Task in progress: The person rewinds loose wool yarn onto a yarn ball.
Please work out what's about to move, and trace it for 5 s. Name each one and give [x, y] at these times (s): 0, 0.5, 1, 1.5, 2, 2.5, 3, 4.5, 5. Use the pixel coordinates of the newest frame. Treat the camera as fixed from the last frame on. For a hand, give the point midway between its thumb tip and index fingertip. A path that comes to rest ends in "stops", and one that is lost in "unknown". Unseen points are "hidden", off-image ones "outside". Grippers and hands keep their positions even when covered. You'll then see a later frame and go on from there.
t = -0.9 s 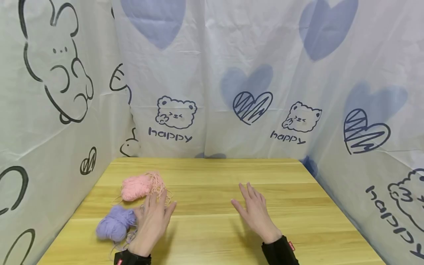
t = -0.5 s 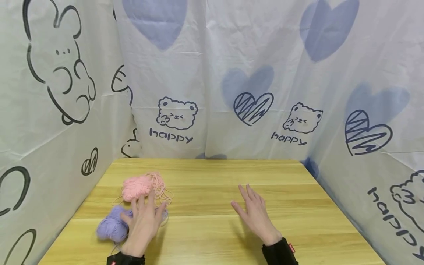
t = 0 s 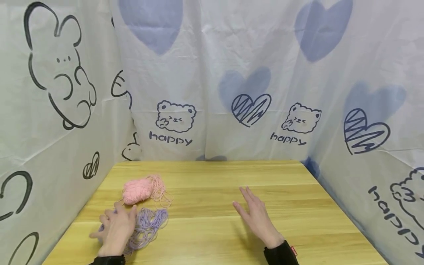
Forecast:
purple yarn ball: [115, 228] [119, 227] [154, 187] [200, 179] [209, 175] [205, 171] [205, 169] [205, 174] [206, 192]
left hand: [124, 205] [120, 218] [155, 185] [197, 174] [207, 172] [202, 168] [201, 168] [200, 170] [208, 187]
right hand: [236, 196] [238, 195] [227, 181] [216, 172] [214, 169] [209, 178] [209, 181] [217, 183] [221, 179]

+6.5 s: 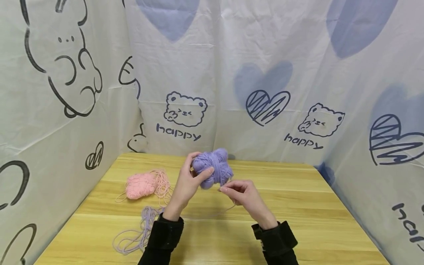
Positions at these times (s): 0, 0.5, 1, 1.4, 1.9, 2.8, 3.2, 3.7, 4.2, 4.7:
purple yarn ball: [213, 168] [215, 170] [221, 181] [224, 190] [220, 187] [217, 171] [215, 169] [215, 168] [217, 167] [222, 178]
left hand: [207, 162] [208, 163] [216, 173] [220, 183] [217, 183] [212, 169] [210, 166] [207, 165] [209, 165] [216, 171]
right hand: [220, 190] [220, 193] [229, 190] [233, 186] [237, 180] [230, 184] [226, 185] [223, 188] [221, 189] [231, 198]

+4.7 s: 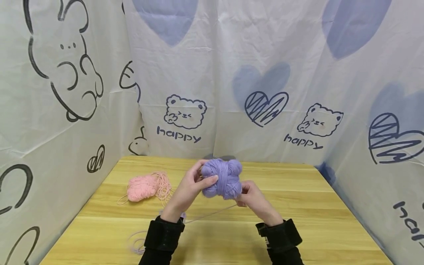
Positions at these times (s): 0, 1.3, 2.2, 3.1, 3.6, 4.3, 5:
purple yarn ball: [221, 178] [219, 195] [217, 176] [214, 169] [217, 170] [222, 194] [219, 193]
left hand: [215, 172] [218, 191] [212, 172] [205, 166] [208, 168] [219, 184] [219, 186]
right hand: [230, 198] [233, 187] [231, 186] [224, 190] [222, 193] [236, 197] [237, 183]

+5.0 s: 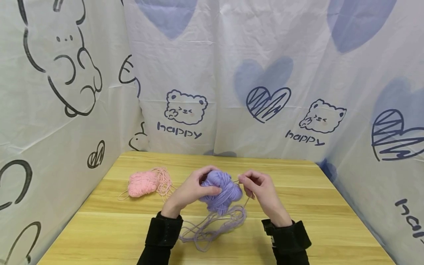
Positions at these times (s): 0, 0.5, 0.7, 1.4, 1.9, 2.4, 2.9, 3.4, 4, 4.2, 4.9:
purple yarn ball: [221, 191] [218, 182] [218, 178] [217, 170] [218, 169] [221, 178] [223, 194] [221, 189] [220, 175] [219, 171] [217, 167]
left hand: [220, 184] [216, 174] [214, 171] [209, 165] [207, 164] [213, 170] [220, 184] [219, 183] [215, 171] [212, 167] [208, 163]
right hand: [239, 181] [236, 183] [233, 184] [226, 191] [223, 193] [233, 196] [236, 185] [237, 182] [232, 185] [231, 186] [226, 189]

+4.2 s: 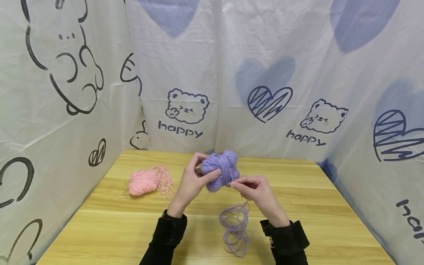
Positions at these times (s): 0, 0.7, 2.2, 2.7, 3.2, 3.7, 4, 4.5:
purple yarn ball: [220, 170] [218, 166] [220, 188] [220, 179] [217, 169] [217, 168] [218, 172] [223, 191]
left hand: [213, 166] [209, 162] [219, 181] [216, 172] [209, 164] [207, 162] [209, 164] [220, 179]
right hand: [232, 186] [227, 188] [238, 181] [233, 185] [225, 190] [223, 191] [225, 192] [236, 191]

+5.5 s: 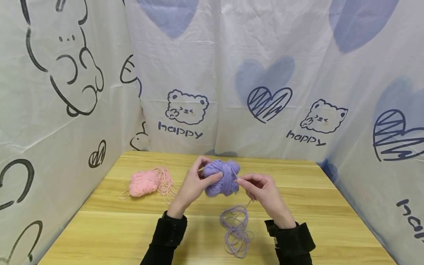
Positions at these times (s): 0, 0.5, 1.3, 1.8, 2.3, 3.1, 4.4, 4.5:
purple yarn ball: [221, 178] [218, 169] [223, 174] [224, 193] [223, 200] [220, 178] [224, 184] [225, 187]
left hand: [215, 170] [208, 163] [212, 166] [220, 180] [224, 188] [216, 168] [216, 170] [218, 173]
right hand: [237, 183] [229, 190] [233, 195] [238, 196] [238, 186] [233, 186] [236, 199] [240, 199]

